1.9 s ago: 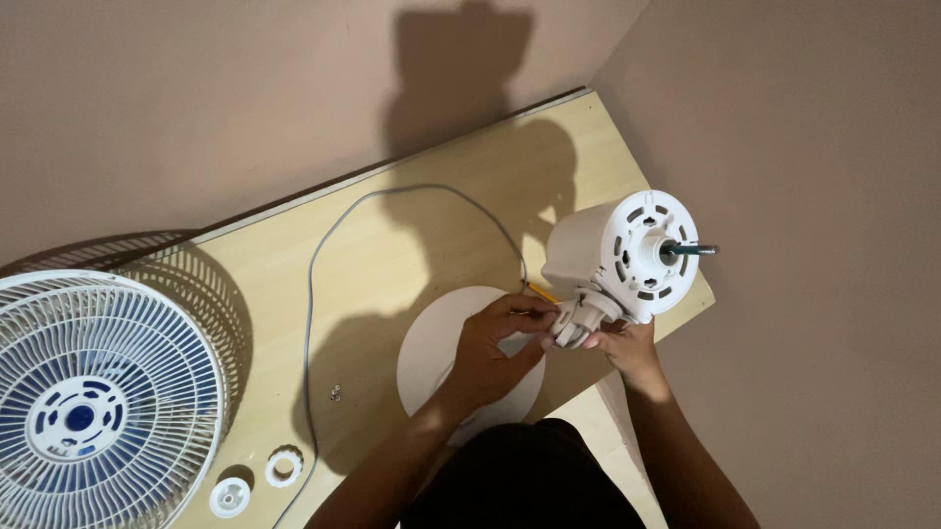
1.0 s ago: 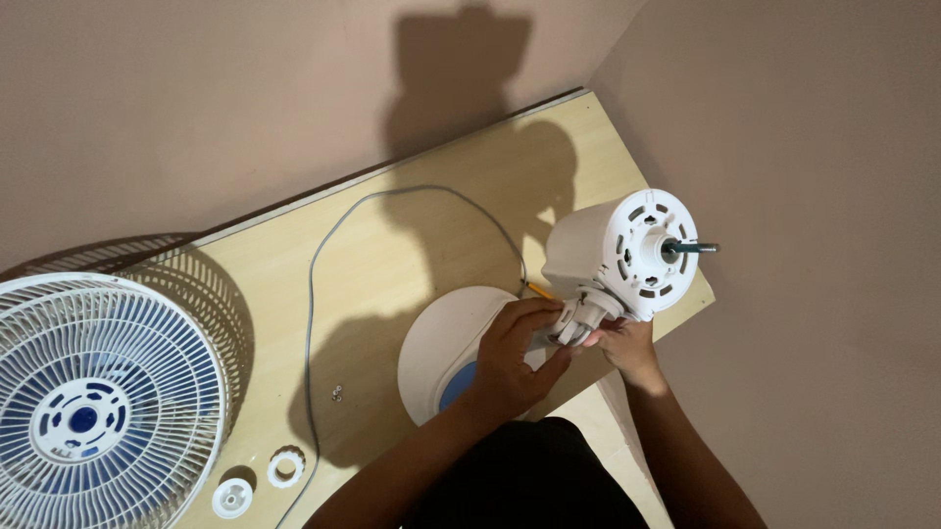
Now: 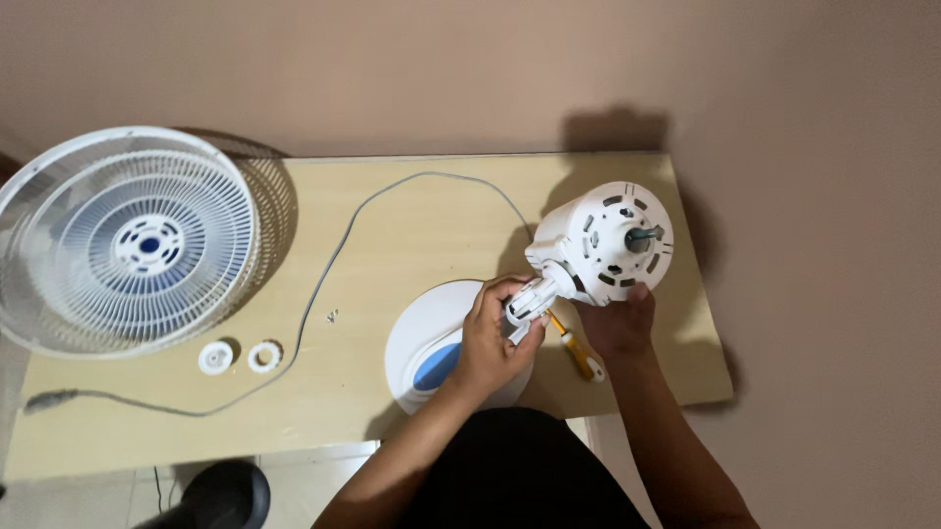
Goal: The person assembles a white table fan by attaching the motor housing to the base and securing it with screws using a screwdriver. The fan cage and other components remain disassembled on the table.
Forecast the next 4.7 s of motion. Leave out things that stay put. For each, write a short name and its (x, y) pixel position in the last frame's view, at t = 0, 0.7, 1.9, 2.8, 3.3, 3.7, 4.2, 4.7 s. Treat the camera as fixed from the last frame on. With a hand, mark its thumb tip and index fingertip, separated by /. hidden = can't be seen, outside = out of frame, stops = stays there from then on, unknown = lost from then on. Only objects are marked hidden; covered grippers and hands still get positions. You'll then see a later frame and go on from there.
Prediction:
white fan motor housing: (600, 247) (604, 239) (602, 241) (587, 249) (573, 251) (568, 252) (562, 258) (546, 262)
left hand: (543, 317)/(521, 285) (543, 312)/(512, 280) (508, 308)/(518, 290) (510, 309)/(520, 290) (509, 309)/(515, 293) (508, 309)/(514, 294) (505, 309)/(514, 264) (498, 305)/(511, 276)
right hand: (640, 288)/(605, 238) (607, 288)/(619, 216) (600, 293)/(641, 214) (579, 307)/(653, 206) (555, 318)/(638, 212) (552, 322)/(636, 217) (540, 331)/(626, 225) (523, 342)/(597, 244)

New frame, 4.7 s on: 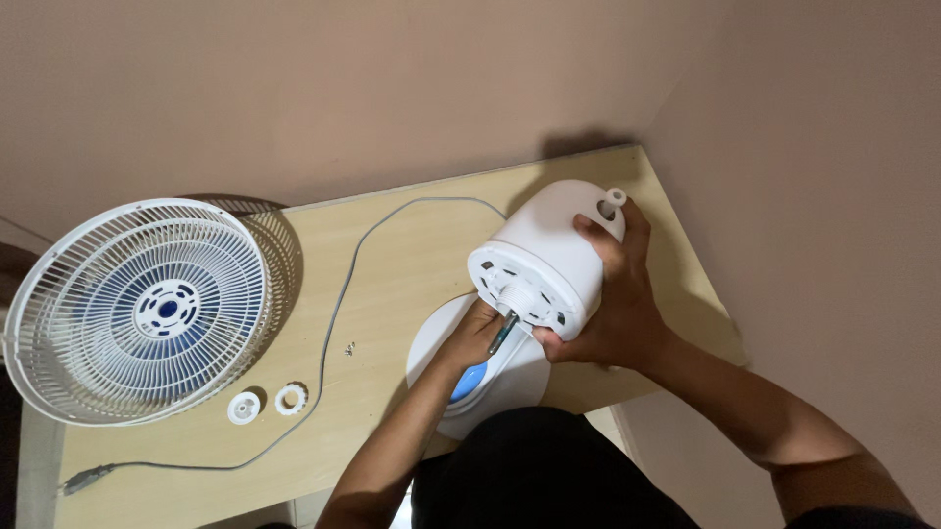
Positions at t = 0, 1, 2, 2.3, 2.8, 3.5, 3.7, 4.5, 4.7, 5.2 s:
white fan motor housing: (547, 259) (521, 271) (522, 263) (519, 259) (511, 256) (501, 219) (500, 212) (514, 216) (512, 213) (533, 200)
left hand: (514, 311)/(520, 282) (506, 310)/(513, 289) (521, 301)/(526, 284) (533, 271)/(532, 232) (530, 281)/(512, 245) (481, 286)/(485, 257) (487, 274)/(486, 250) (535, 275)/(523, 247) (536, 271)/(522, 246) (547, 264)/(524, 236)
right hand: (537, 333)/(582, 226) (523, 347)/(567, 241) (532, 330)/(586, 227) (527, 345)/(569, 230) (528, 340)/(565, 233) (536, 316)/(570, 203) (532, 312)/(561, 196) (523, 304)/(557, 195) (521, 302)/(553, 193) (536, 270)/(579, 158)

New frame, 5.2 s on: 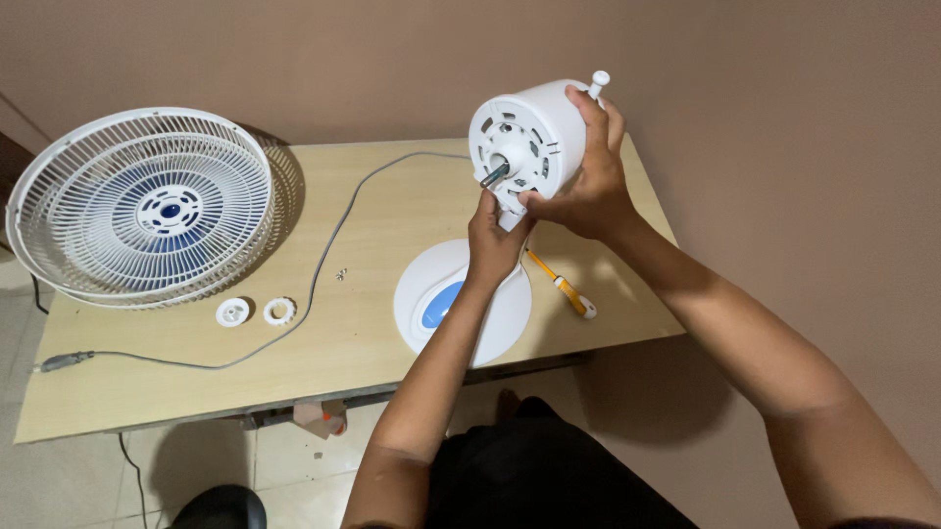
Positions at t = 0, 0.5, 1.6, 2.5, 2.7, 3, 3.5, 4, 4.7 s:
white fan motor housing: (529, 141) (517, 145) (534, 148) (528, 183) (524, 185) (525, 184) (526, 166) (538, 168) (519, 168)
left hand: (534, 212)/(516, 185) (518, 203)/(513, 184) (531, 219)/(511, 188) (546, 234)/(528, 201) (545, 236)/(523, 205) (546, 234)/(525, 206) (510, 242)/(500, 244) (533, 238)/(526, 216) (525, 238)/(516, 213)
right hand: (524, 202)/(574, 91) (499, 214)/(548, 105) (526, 217)/(586, 104) (531, 247)/(563, 150) (529, 251)/(564, 153) (530, 251)/(566, 150) (540, 229)/(591, 120) (598, 202)/(614, 114) (567, 212)/(562, 178)

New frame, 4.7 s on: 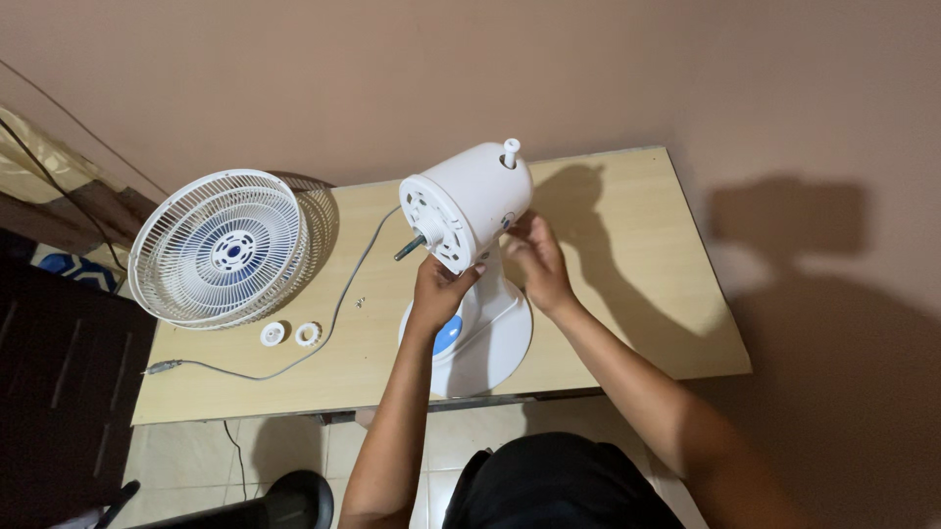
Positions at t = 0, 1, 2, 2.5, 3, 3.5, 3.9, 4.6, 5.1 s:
white fan motor housing: (465, 201) (462, 200) (439, 201) (427, 210) (420, 215) (418, 218) (419, 219) (449, 202) (458, 196)
left hand: (480, 269)/(472, 244) (469, 273)/(464, 236) (452, 261)/(458, 247) (448, 270)/(454, 253) (459, 262)/(459, 246) (459, 260)/(463, 248) (460, 265)/(463, 249) (467, 264)/(471, 246) (470, 265)/(468, 239)
right hand: (512, 243)/(512, 207) (498, 253)/(493, 235) (457, 186)/(470, 149) (436, 209)/(460, 152) (424, 221)/(453, 148) (422, 230)/(448, 152) (424, 225)/(448, 156) (470, 188)/(476, 153) (492, 178)/(488, 156)

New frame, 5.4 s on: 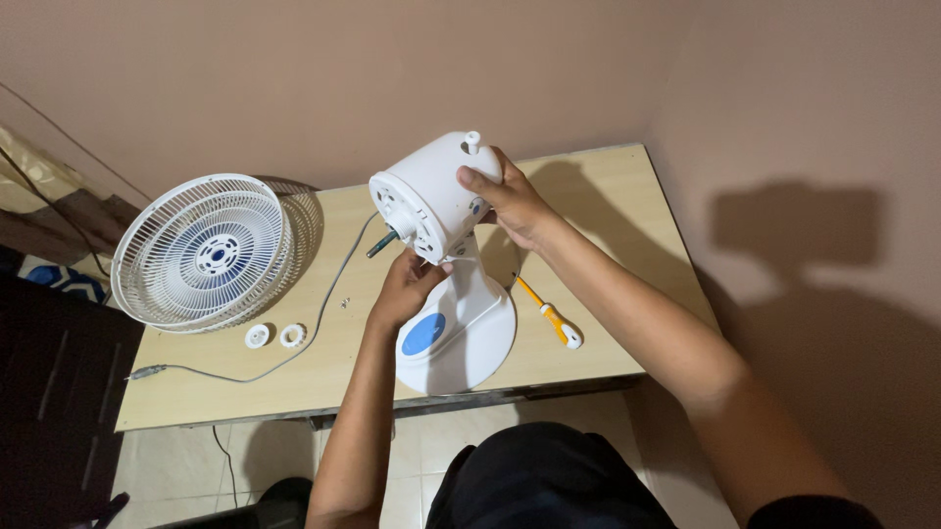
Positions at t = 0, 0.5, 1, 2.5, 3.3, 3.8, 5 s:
orange and white screwdriver: (548, 312) (548, 312) (548, 312) (509, 313) (506, 316) (498, 315) (501, 309)
left hand: (448, 268)/(444, 242) (448, 262)/(433, 228) (449, 261)/(414, 214) (452, 269)/(450, 252) (451, 268)/(445, 249) stops
right hand: (463, 173)/(462, 152) (466, 171)/(466, 157) (498, 179)/(482, 169) (520, 335)/(521, 308) (518, 333)/(515, 325) (512, 327)/(501, 333) (514, 330)/(525, 315)

